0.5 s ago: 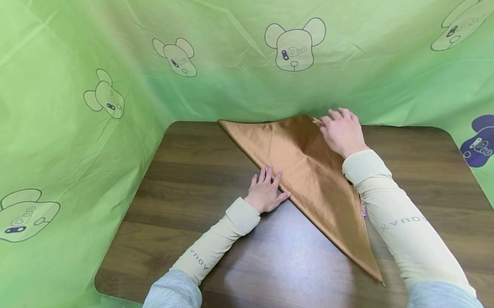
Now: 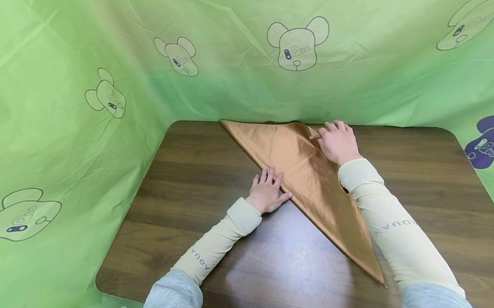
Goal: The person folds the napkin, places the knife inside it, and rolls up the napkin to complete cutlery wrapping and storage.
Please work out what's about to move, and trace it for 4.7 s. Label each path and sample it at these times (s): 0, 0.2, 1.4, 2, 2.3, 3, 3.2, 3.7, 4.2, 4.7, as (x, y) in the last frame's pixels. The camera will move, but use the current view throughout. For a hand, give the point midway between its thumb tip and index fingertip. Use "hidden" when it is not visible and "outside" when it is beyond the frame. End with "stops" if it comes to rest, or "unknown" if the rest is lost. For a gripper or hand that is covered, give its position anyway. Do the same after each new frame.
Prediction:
right hand: (326, 135) (327, 137) (339, 138) (325, 155) stops

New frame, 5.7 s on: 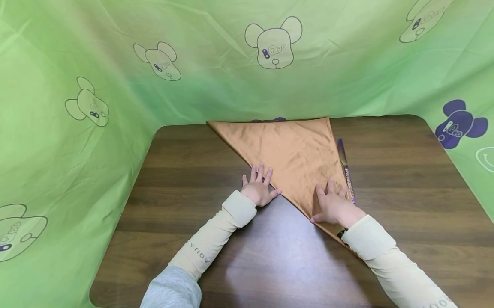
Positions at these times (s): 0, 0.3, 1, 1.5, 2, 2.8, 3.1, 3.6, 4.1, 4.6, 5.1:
copper satin napkin: (297, 163) (297, 163) (297, 163) (297, 163) (298, 164) (296, 164) (293, 165) (286, 167) (280, 171) (275, 178) (270, 185)
right hand: (321, 203) (322, 205) (323, 206) (323, 206) (324, 206) (323, 207) (323, 209) (323, 212) (323, 216) (325, 221) (328, 224)

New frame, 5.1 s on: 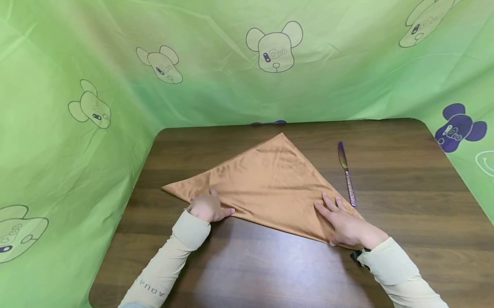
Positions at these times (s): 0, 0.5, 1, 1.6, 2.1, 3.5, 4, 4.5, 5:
copper satin napkin: (270, 187) (270, 193) (272, 194) (275, 197) (277, 200) stops
left hand: (227, 199) (226, 211) (214, 205) (214, 215) (210, 220) (210, 219) unknown
right hand: (329, 226) (332, 229) (338, 225) (347, 230) (347, 232) (344, 225) (362, 186) (357, 179) (359, 177)

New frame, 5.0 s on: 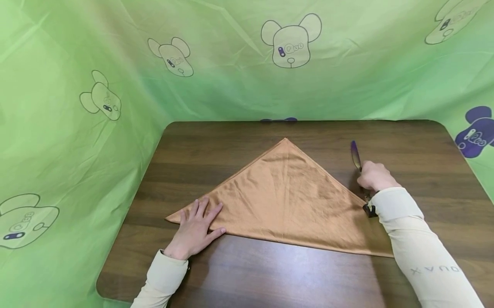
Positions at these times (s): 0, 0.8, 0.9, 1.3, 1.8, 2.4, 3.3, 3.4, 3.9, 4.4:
iridescent purple table knife: (361, 172) (365, 166) (365, 167) (365, 168) (365, 167) (367, 164) (368, 168) (368, 169) (358, 168) (345, 170)
right hand: (372, 179) (376, 171) (376, 171) (375, 172) (375, 173) (375, 170) (377, 174) (377, 174) (368, 176) (356, 178)

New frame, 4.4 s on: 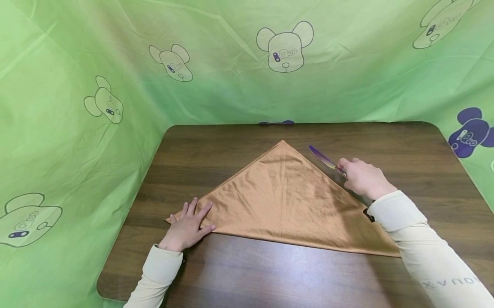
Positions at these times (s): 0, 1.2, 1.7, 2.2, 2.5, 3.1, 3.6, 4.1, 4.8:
iridescent purple table knife: (340, 170) (310, 187) (300, 200) (289, 213) (287, 221) (285, 228) (284, 229) (283, 231) (284, 234)
right hand: (350, 177) (321, 189) (309, 201) (302, 217) (297, 223) (293, 231) stops

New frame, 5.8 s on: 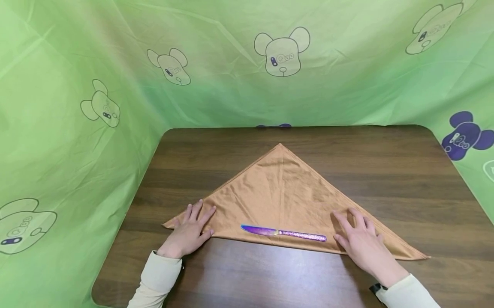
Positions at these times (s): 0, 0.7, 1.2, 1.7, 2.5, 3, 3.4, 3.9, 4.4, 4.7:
copper satin napkin: (280, 203) (283, 199) (286, 192) (285, 189) stops
right hand: (340, 226) (346, 220) (346, 213) (347, 209) stops

